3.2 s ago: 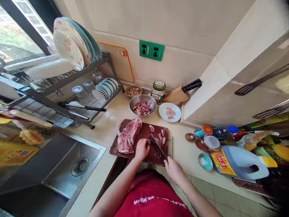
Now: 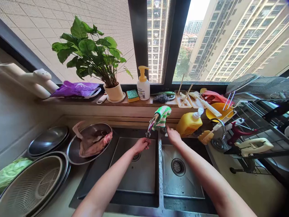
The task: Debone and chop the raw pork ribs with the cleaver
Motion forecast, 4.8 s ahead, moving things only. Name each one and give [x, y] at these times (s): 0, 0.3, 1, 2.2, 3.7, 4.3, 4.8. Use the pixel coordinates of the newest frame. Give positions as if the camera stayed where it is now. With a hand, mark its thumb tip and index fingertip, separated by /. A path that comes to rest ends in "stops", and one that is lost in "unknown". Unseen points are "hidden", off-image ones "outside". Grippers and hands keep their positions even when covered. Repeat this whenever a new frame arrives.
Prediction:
small raw meat chunk: [147, 144] [149, 146] [149, 144] [165, 168] outside hidden hidden
left hand: [150, 143]/[150, 142] [153, 143]/[152, 145] [152, 141]/[153, 141] [171, 174]/[167, 175] outside unknown
right hand: [171, 133]/[168, 126] [171, 133]/[168, 126] [170, 134]/[168, 126] outside unknown

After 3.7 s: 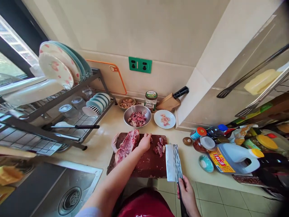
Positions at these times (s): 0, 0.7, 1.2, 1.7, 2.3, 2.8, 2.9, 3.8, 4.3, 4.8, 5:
steel cleaver with black handle: [175, 170] [164, 144] [157, 122] [142, 162] [149, 161] [160, 153] stops
raw leg piece with long bony end: [121, 154] [121, 154] [121, 154] [123, 156] [115, 164] [120, 161] [122, 161] [115, 173] [126, 170] [124, 168] [104, 179]
handful of chopped meat pieces: [159, 147] [153, 138] hidden hidden hidden hidden hidden hidden hidden hidden hidden
left hand: [149, 144]/[152, 135] [158, 145]/[150, 128] [125, 134]/[123, 130] [128, 158]/[121, 155] [114, 162]/[115, 159] [122, 164]/[119, 156] [123, 164]/[119, 157] [127, 169]/[115, 166] [127, 166]/[124, 163] [124, 165]/[123, 163] [114, 179]/[105, 173]
right hand: [179, 177]/[179, 176] [167, 146]/[165, 145] [159, 126]/[158, 123] [156, 171]/[151, 162] [158, 175]/[155, 163] [169, 168]/[164, 159] [169, 168]/[164, 160] [131, 166]/[131, 167] [135, 161]/[135, 163] [136, 162]/[134, 159] [124, 170]/[121, 162]

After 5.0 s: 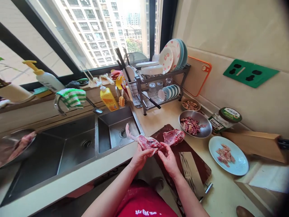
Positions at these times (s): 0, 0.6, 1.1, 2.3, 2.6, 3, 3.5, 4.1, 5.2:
raw leg piece with long bony end: [146, 142] [58, 139] [62, 125] [59, 131] [57, 131] [59, 130] [57, 131] [55, 132] [60, 131]
left hand: [152, 150]/[149, 140] [73, 141]/[63, 137] [72, 125]/[64, 124] [64, 127]/[57, 128] [61, 128]/[56, 128] [63, 128]/[55, 127] [64, 128]/[57, 128] [62, 128]/[55, 129] [70, 127]/[71, 127]
right hand: [159, 152]/[160, 144] [101, 123]/[104, 118] [99, 111]/[100, 110] [75, 129]/[75, 131] [76, 127]/[74, 130] [77, 130]/[76, 131] [74, 130]/[73, 131] [73, 129]/[75, 129] [79, 127]/[81, 126]

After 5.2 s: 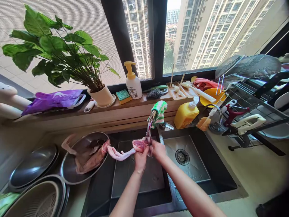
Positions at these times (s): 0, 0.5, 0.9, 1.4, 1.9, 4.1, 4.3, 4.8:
raw leg piece with long bony end: [136, 147] [136, 149] [136, 149] [133, 147] [132, 146] hidden hidden outside
right hand: [152, 144]/[151, 143] [152, 144]/[151, 143] [147, 145]/[147, 145] [148, 144]/[148, 144] [148, 145]/[148, 145] [230, 202]/[228, 194] outside unknown

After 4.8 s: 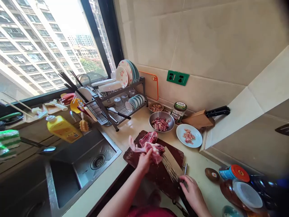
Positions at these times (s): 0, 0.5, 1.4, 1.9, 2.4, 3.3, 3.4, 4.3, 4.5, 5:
steel cleaver with black handle: [174, 169] [175, 171] [162, 162] [177, 173] [179, 174] [166, 171] [165, 171] [162, 169] [161, 168] [157, 156]
raw leg piece with long bony end: [149, 150] [157, 155] [157, 155] [153, 154] [153, 145] [149, 153] [150, 153] [154, 159] stops
raw rib meat slab: [149, 139] [147, 138] [145, 136] [140, 136] stops
right hand: [182, 181]/[179, 178] [180, 194]/[179, 185] [168, 180]/[166, 171] [185, 202]/[185, 194] [182, 196]/[182, 194] [167, 191]/[164, 191] [166, 190]/[164, 191] [161, 188]/[160, 186] [161, 186]/[162, 182] [162, 173]/[162, 173]

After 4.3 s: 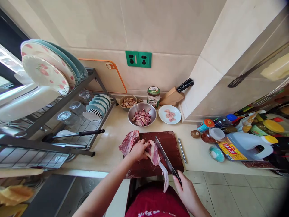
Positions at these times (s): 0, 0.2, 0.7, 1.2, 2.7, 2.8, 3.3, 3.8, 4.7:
steel cleaver with black handle: [167, 159] [166, 159] [156, 151] [161, 146] [178, 159] [181, 158] [187, 153] [183, 148] [183, 148]
small pale strip of fatty meat: hidden hidden [154, 143] hidden [156, 144] [157, 144] [163, 137] stops
left hand: [147, 158]/[150, 145] [147, 156]/[150, 146] [152, 156]/[154, 148] [153, 155]/[155, 150] [155, 148]/[156, 144] [157, 145]/[158, 142] [162, 141]/[164, 144] [166, 140]/[165, 138] [166, 142]/[168, 138]
right hand: [175, 177]/[173, 174] [175, 176]/[172, 171] [168, 163]/[168, 162] [171, 156]/[171, 157] [191, 175]/[193, 178] [192, 175]/[195, 179] [199, 165]/[197, 169] [195, 158]/[193, 160] [196, 159]/[195, 158]

